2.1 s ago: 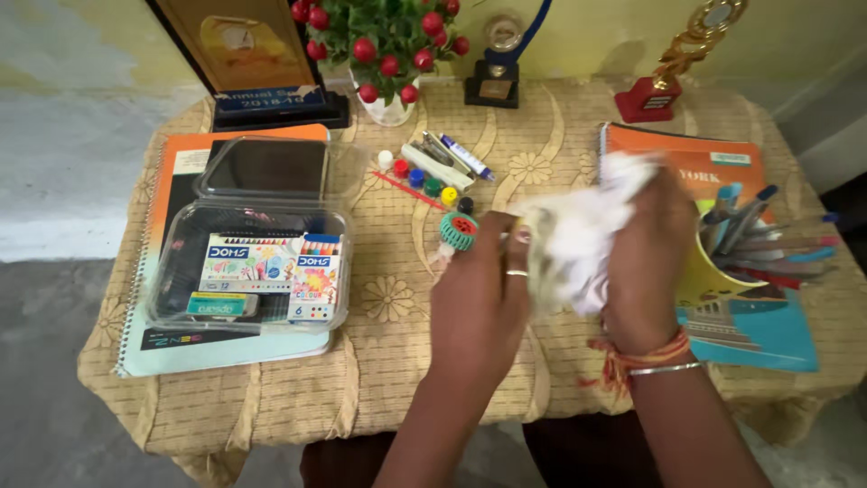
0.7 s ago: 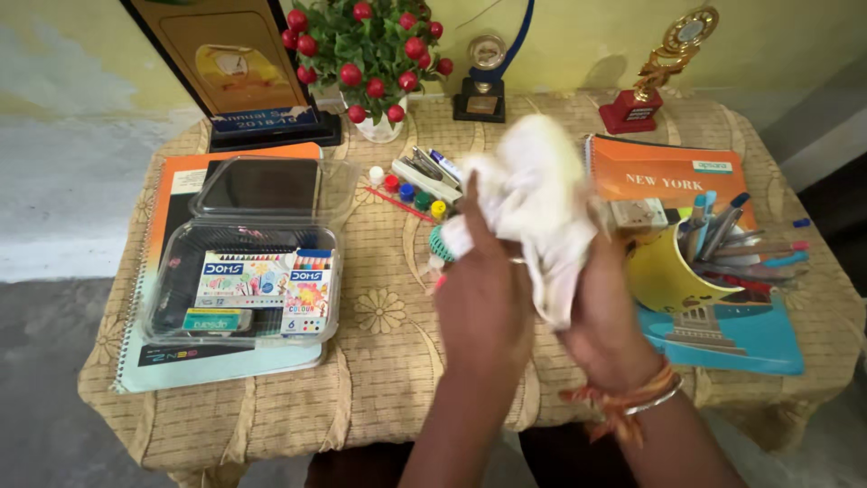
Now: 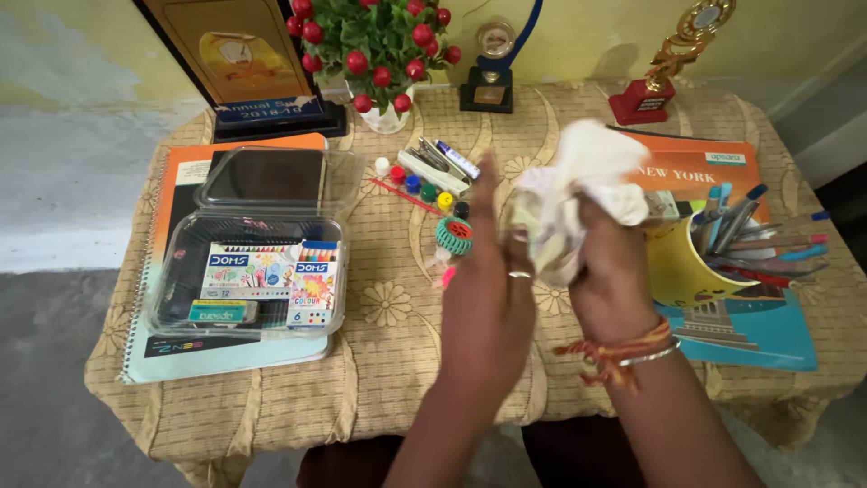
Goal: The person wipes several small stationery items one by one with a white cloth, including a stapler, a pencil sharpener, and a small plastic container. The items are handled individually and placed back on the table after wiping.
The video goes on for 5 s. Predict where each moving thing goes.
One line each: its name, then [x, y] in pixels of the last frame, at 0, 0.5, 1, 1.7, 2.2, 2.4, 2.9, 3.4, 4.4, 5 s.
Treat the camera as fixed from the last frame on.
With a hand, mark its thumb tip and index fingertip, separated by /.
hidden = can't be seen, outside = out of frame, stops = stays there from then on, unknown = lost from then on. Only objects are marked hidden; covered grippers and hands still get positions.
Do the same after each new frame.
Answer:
white cloth: [583, 187] [526, 240] [578, 196] [529, 227] [540, 212] [564, 198] [556, 200] [539, 212] [515, 213] [507, 218]
small clear plastic case with teal label: [523, 224] [531, 241] [540, 257] [491, 226] [500, 223] [511, 221] hidden hidden hidden hidden
left hand: [519, 242]/[476, 159] [533, 283]/[477, 181] [538, 277]/[505, 195] [502, 251]/[452, 169] [506, 264]/[474, 182] [505, 278]/[490, 198] [541, 302]/[509, 182] [531, 279]/[469, 190] [505, 274]/[469, 190] [465, 281]/[463, 196]
right hand: [585, 192]/[575, 174] [534, 215]/[521, 188] [595, 171]/[575, 165] [525, 238]/[515, 204] [532, 216]/[529, 194] [565, 177]/[548, 173] [551, 209]/[551, 183] [524, 225]/[524, 189] [509, 193]/[501, 197] [489, 221]/[483, 196]

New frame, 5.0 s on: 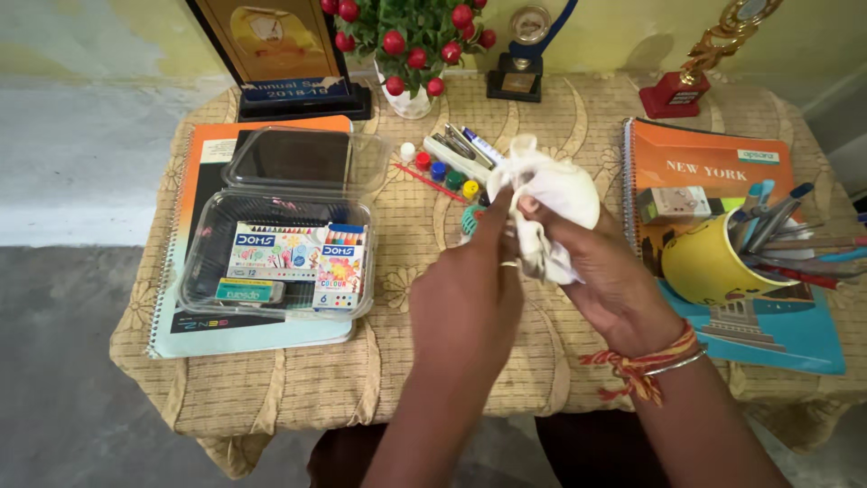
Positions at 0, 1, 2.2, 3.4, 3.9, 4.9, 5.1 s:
white cloth: [550, 203] [415, 203] [354, 228] [350, 233] [399, 205] [561, 254] [587, 218]
small clear plastic case with teal label: hidden [275, 243] [264, 286] [283, 296] [284, 292] [288, 284] [288, 284]
pink-red pencil sharpener: hidden [568, 238] [568, 238] [568, 238] [568, 238] [582, 215] [586, 210]
left hand: [505, 266]/[506, 179] [259, 230]/[252, 235] [235, 295]/[242, 276] [243, 299]/[234, 317] [296, 251]/[280, 229] [538, 277]/[521, 229] [540, 285]/[529, 226]
right hand: [532, 205]/[524, 180] [394, 210]/[410, 175] [328, 228]/[352, 189] [325, 234]/[345, 205] [382, 207]/[409, 153] [554, 276]/[548, 218] [574, 222]/[580, 183]

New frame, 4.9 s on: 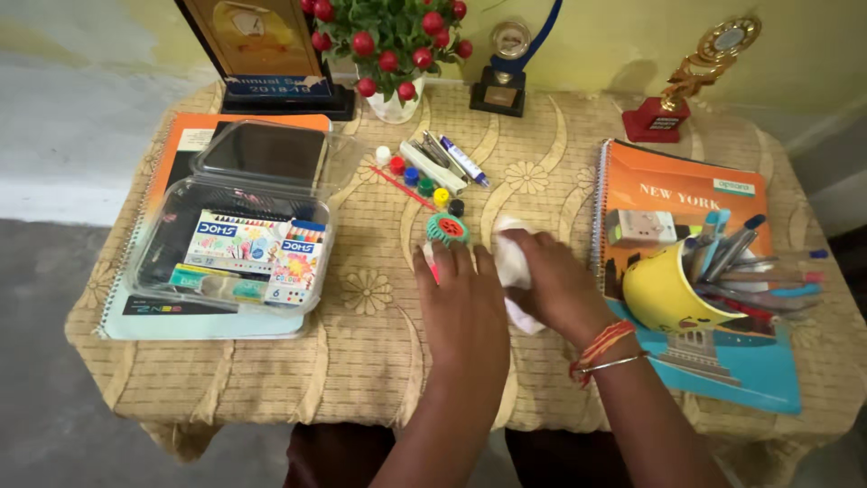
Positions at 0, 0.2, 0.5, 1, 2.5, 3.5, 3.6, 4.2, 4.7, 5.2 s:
white cloth: [515, 271] [538, 237] [577, 233] [602, 214] [550, 229] [524, 266] [526, 271] [531, 287] [534, 288] [524, 287]
pink-red pencil sharpener: [529, 234] [531, 230] [535, 222] [566, 191] hidden [489, 232] [484, 233] [495, 240] hidden hidden
left hand: [483, 292]/[471, 243] [486, 300]/[480, 241] [553, 250]/[544, 191] [566, 234]/[581, 160] [515, 234]/[525, 151] [490, 259]/[460, 162] [482, 256]/[459, 166] [491, 272]/[477, 195] [516, 291]/[502, 203] [500, 277]/[504, 201]
right hand: [506, 293]/[505, 235] [525, 241]/[534, 203] [580, 217]/[559, 211] [627, 186]/[596, 176] [563, 194]/[529, 192] [517, 224]/[503, 227] [517, 229]/[504, 231] [535, 241]/[525, 243] [543, 227]/[511, 237] [524, 230]/[504, 240]

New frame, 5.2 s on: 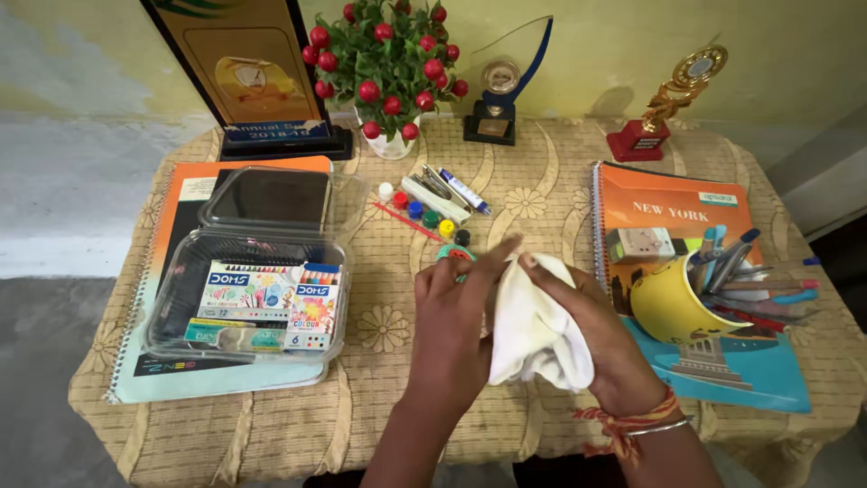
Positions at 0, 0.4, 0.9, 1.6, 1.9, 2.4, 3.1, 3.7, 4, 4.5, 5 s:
white cloth: [536, 323] [540, 303] [510, 309] [517, 296] [523, 303] [513, 312] [547, 258] [511, 313] [517, 307] [516, 305] [523, 322]
pink-red pencil sharpener: hidden hidden [481, 255] [483, 264] [486, 263] [482, 272] [494, 273] stops
left hand: [514, 316]/[513, 244] [514, 320]/[510, 248] [471, 280]/[473, 250] [479, 274]/[499, 275] [487, 278]/[481, 253] [490, 285]/[482, 254] [492, 279]/[481, 262] [479, 301]/[481, 271] [490, 285]/[484, 261] [492, 283]/[483, 264] [493, 292]/[485, 271]
right hand: [531, 267]/[511, 277] [547, 250]/[533, 246] [507, 273]/[498, 248] [518, 257]/[517, 246] [529, 263]/[523, 229] [511, 262]/[491, 255] [560, 229]/[562, 219] [512, 275]/[499, 261] [524, 270]/[506, 250] [513, 262]/[499, 256] [514, 272]/[504, 262]

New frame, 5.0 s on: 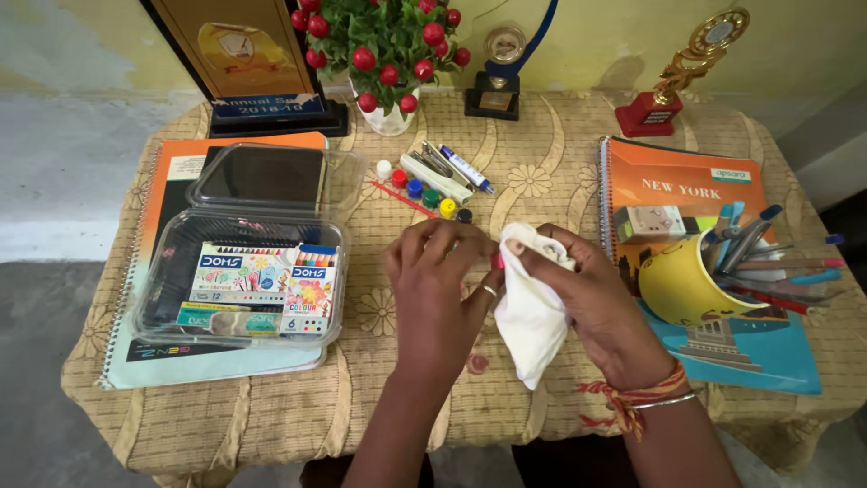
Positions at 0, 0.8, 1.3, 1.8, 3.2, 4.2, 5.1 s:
white cloth: [530, 305] [519, 307] [523, 293] [538, 288] [560, 264] [576, 279] [576, 279]
pink-red pencil sharpener: [499, 260] [492, 239] [493, 252] [500, 243] [676, 230] [726, 277] [726, 277]
strip of pink, green and peach paint pots: [474, 346] [474, 346] [474, 346] [474, 346] [474, 346] hidden [441, 308]
round teal gadget with red top: [456, 237] [456, 237] [456, 237] [456, 237] [456, 237] [457, 238] [499, 243]
left hand: [499, 274]/[490, 252] [481, 259]/[500, 263] [506, 279]/[493, 233] [495, 265]/[498, 219] [619, 303]/[616, 237] [489, 269]/[484, 240] [423, 258]/[416, 235]
right hand: [521, 253]/[511, 243] [512, 261]/[498, 234] [509, 245]/[502, 235] [556, 231]/[536, 227] [670, 240]/[676, 209] [485, 275]/[476, 225] [456, 268]/[468, 259]

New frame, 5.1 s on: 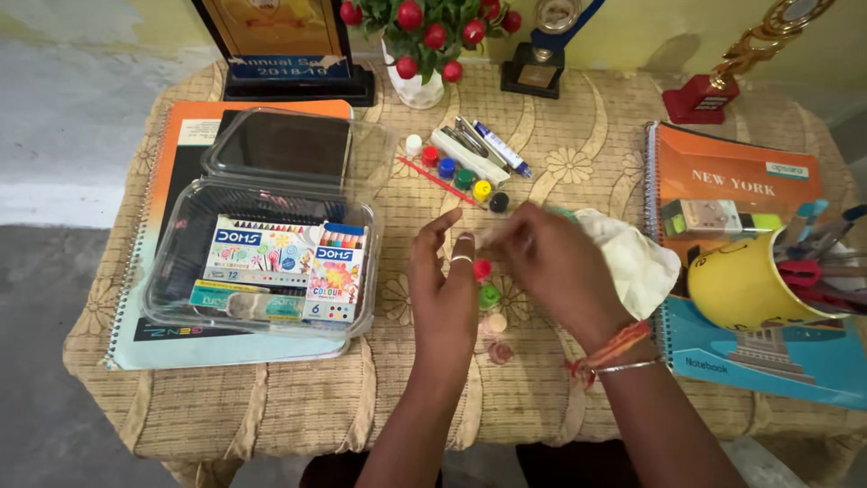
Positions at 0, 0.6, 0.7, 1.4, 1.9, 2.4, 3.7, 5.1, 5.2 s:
white cloth: [631, 264] [631, 264] [586, 283] [537, 230] [544, 250] [587, 248] [583, 225] [547, 251] [550, 257]
strip of pink, green and peach paint pots: [489, 296] [523, 258] [526, 253] hidden hidden [533, 249] [561, 274] [530, 230] [529, 233]
left hand: [465, 238]/[457, 213] [506, 270]/[522, 249] [510, 262]/[514, 242] [507, 254]/[521, 233] [513, 260]/[527, 230] [497, 235]/[512, 215] [545, 271]/[566, 246] [520, 264]/[516, 190] [511, 266]/[513, 195]
right hand: [497, 251]/[510, 242] [530, 239]/[547, 213] [553, 249]/[579, 219] [531, 230]/[561, 199] [543, 230]/[543, 194] [611, 190]/[578, 172] [591, 178]/[575, 174] [538, 220]/[524, 202] [530, 223]/[516, 205]

